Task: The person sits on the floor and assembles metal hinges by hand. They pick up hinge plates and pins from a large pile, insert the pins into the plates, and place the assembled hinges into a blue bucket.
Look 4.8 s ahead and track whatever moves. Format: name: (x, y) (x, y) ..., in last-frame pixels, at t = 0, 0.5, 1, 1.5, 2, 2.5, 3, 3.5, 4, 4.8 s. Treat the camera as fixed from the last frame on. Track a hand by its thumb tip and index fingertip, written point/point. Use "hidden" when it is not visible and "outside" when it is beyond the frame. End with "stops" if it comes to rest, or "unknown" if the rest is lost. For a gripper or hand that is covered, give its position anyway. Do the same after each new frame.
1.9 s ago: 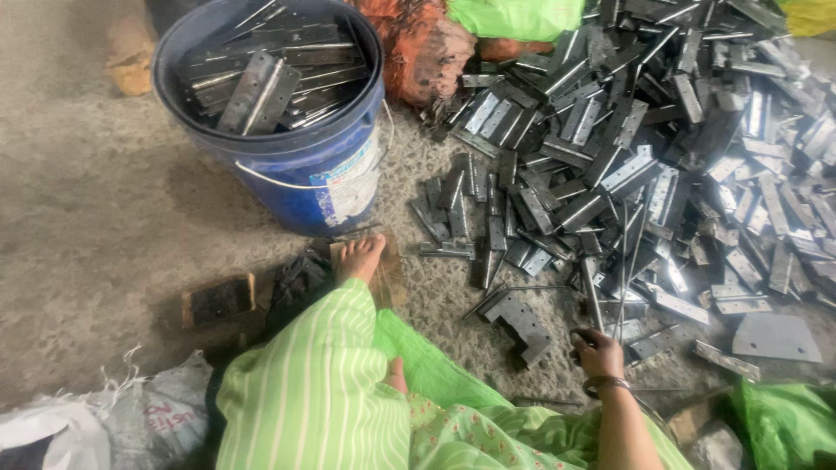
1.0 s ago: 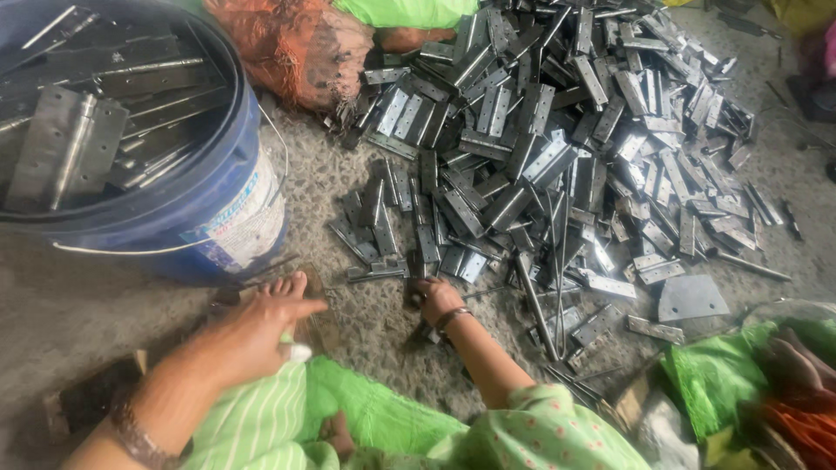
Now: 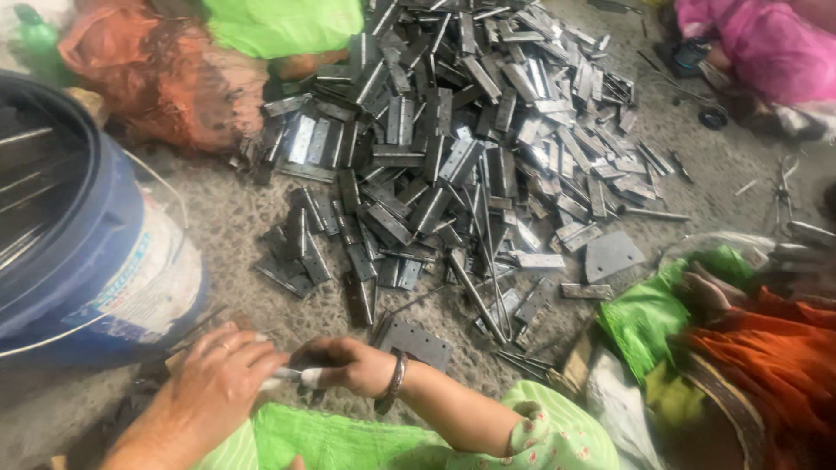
long looped wire hook: (487, 255) (487, 255) (487, 255) (487, 226) (377, 173) (365, 180) (442, 281) (352, 250) (420, 285) (380, 217)
left hand: (243, 384)/(277, 355) (237, 328)/(222, 325) (242, 330)/(229, 325) (233, 341)/(226, 331) (221, 333)/(218, 330) (220, 342)/(216, 333) (222, 343)/(214, 332) (192, 376)/(199, 352) (230, 449)/(235, 442) (176, 455)/(185, 418)
right hand: (311, 382)/(294, 366) (498, 303)/(513, 288) (495, 303)/(504, 295) (479, 269)/(483, 246) (388, 203)/(387, 186) (385, 215)/(383, 186) (495, 335)/(477, 304) (379, 277)/(360, 250) (488, 326)/(458, 305) (412, 255)/(395, 229)

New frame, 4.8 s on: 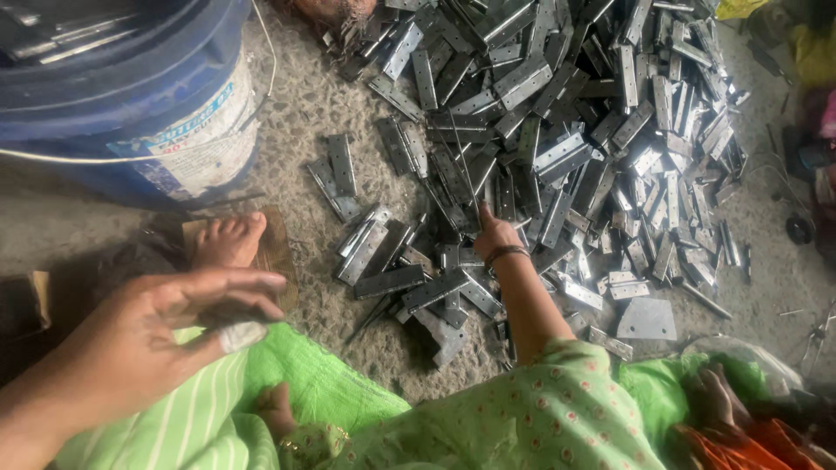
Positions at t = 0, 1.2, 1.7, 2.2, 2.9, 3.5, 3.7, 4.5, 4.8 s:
long looped wire hook: (468, 176) (526, 278) stops
silver hinge plate: hidden (467, 287) (467, 287) (467, 287) (418, 280) (256, 277) (244, 281) (259, 263) (359, 266)
dark hinge plate: hidden hidden hidden hidden hidden hidden hidden (508, 175) (478, 319)
left hand: (244, 348)/(266, 314) (315, 313)/(364, 273) (371, 304)/(401, 278) (313, 300)/(334, 272) (323, 315)/(342, 273) (274, 278)/(272, 217) (263, 278)/(263, 275) (270, 253)/(293, 232) (375, 259)/(401, 239)
right hand: (488, 232)/(484, 198) (465, 335)/(475, 334) (424, 354)/(427, 337) (489, 301)/(493, 283) (426, 293)/(428, 278) (414, 212)/(403, 202) (413, 214)/(408, 199) (485, 198)/(474, 187) (500, 328)/(501, 313)

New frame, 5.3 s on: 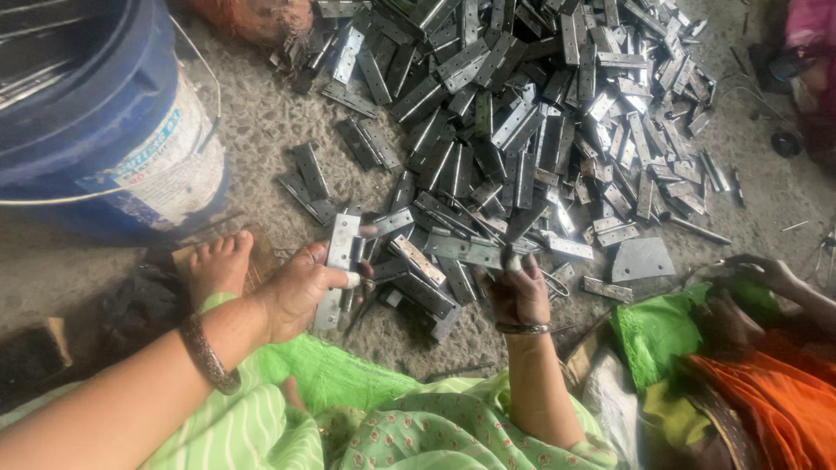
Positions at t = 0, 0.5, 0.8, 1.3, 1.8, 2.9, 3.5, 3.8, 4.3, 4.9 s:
silver hinge plate: (338, 272) (348, 280) (376, 281) (374, 288) (378, 295) (319, 243) (287, 259) (287, 256) (305, 238) (315, 228)
dark hinge plate: (466, 251) (460, 277) (420, 286) (412, 295) (414, 303) (355, 233) (331, 255) (330, 248) (341, 214) (343, 204)
metal hinge pin: (358, 313) (358, 313) (358, 313) (358, 313) (358, 313) (358, 313) (387, 293) (404, 282) (435, 261) (386, 297)
left hand: (354, 277)/(375, 234) (355, 273)/(382, 254) (379, 272)/(397, 260) (384, 292)/(398, 276) (395, 297)/(411, 289) (324, 236)/(340, 206) (284, 245)/(309, 231) (285, 235)/(319, 218) (289, 202)/(331, 190) (275, 184)/(334, 172)
right hand: (511, 262)/(515, 256) (450, 283)/(452, 256) (419, 279)/(422, 264) (414, 300)/(415, 274) (423, 306)/(424, 285) (402, 320)/(380, 308) (351, 327)/(335, 320) (359, 298)/(346, 294) (449, 306)/(447, 291) (415, 346)/(411, 325)

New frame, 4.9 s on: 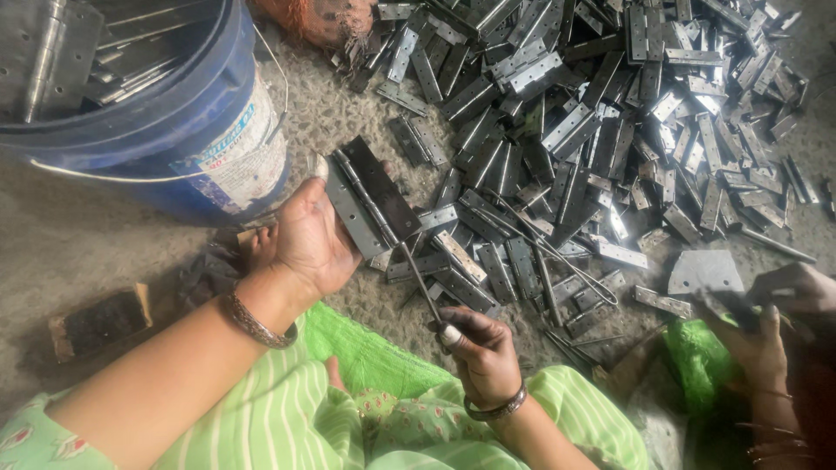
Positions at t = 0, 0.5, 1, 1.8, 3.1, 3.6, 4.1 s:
silver hinge plate: (353, 209) (351, 205) (344, 202) (339, 206) (399, 227) (416, 291) (393, 333)
dark hinge plate: (381, 189) (380, 185) (376, 182) (373, 195) (375, 222) (404, 282) (396, 314)
metal hinge pin: (421, 283) (419, 283) (409, 293) (403, 296) (487, 269) (486, 290) (482, 299)
left hand: (320, 168)/(375, 159) (316, 170)/(368, 155) (323, 179)/(360, 151) (331, 193)/(352, 158) (362, 248)/(391, 197) (364, 293)/(425, 268) (354, 351)/(413, 297)
right hand: (447, 334)/(444, 313) (440, 332)/(434, 315) (432, 345)/(423, 328) (427, 346)/(423, 326) (490, 295)/(487, 283) (552, 313)/(538, 281) (526, 315)/(504, 286)

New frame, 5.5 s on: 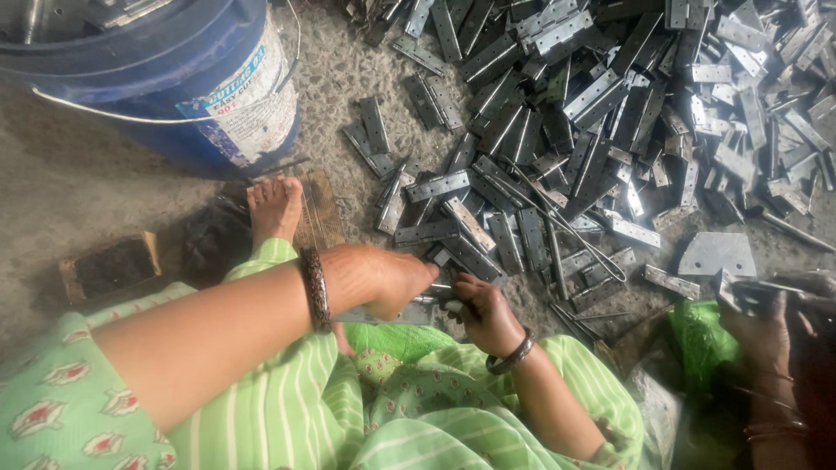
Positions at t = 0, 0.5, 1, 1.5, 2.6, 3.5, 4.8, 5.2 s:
silver hinge plate: (398, 313) (443, 226) (422, 225) (422, 245) (388, 245) outside hidden hidden
dark hinge plate: (415, 298) (472, 218) (458, 223) (458, 238) (417, 256) outside hidden hidden
metal hinge pin: (438, 294) (461, 235) (443, 229) (441, 244) (402, 251) outside hidden hidden
grey steel hinge plate: hidden hidden hidden (486, 259) (486, 259) (476, 256) (498, 245) (462, 247)
left hand: (382, 307)/(423, 271) (397, 229)/(422, 144) (434, 214)/(438, 195) (438, 222)/(439, 211) (423, 247)/(419, 236) outside (369, 210)/(383, 194) (371, 214)/(383, 197)
right hand: (457, 306)/(447, 298) (477, 284)/(477, 273) (453, 307)/(461, 256) (454, 296)/(468, 264) (445, 285)/(441, 264) (479, 284)/(498, 264) (500, 246)/(503, 235) (465, 269)/(459, 260)

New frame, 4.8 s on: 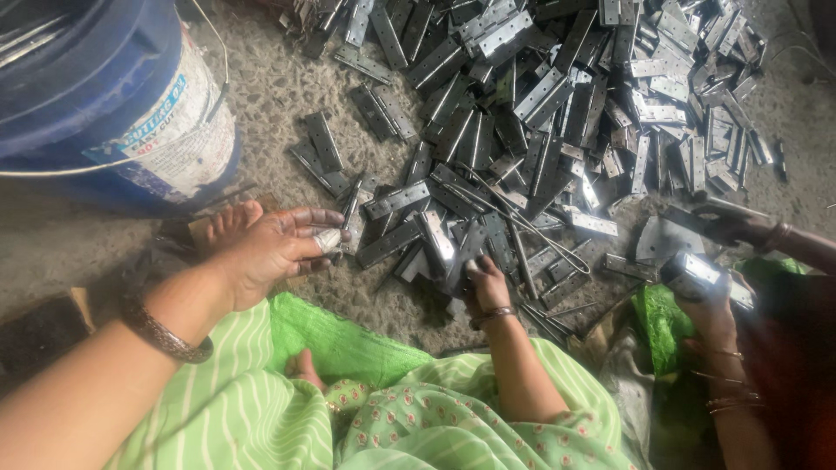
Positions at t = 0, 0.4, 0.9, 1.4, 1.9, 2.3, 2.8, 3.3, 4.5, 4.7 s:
grey steel hinge plate: (465, 258) (430, 265) (434, 272) (418, 279) (428, 279) (439, 264) (429, 253) (510, 250) hidden hidden
dull grey hinge plate: (472, 252) (472, 252) (472, 252) (472, 252) (472, 252) (472, 252) (472, 252) (472, 252) (470, 249) (461, 237)
left hand: (329, 243)/(342, 224) (331, 246)/(343, 227) (329, 250)/(339, 234) (329, 256)/(341, 237) (326, 254)/(339, 233) (319, 253)/(332, 234) (312, 260)/(324, 236) (293, 266)/(298, 251) (298, 276)/(305, 244) (303, 273)/(304, 241)
right hand: (467, 259)/(469, 246) (435, 286)/(429, 276) (434, 292)/(421, 291) (422, 304)/(423, 296) (423, 299)/(426, 295) (447, 288)/(458, 280) (454, 263)/(437, 236) (523, 256)/(536, 249) (452, 266)/(458, 255) (476, 255)/(469, 245)

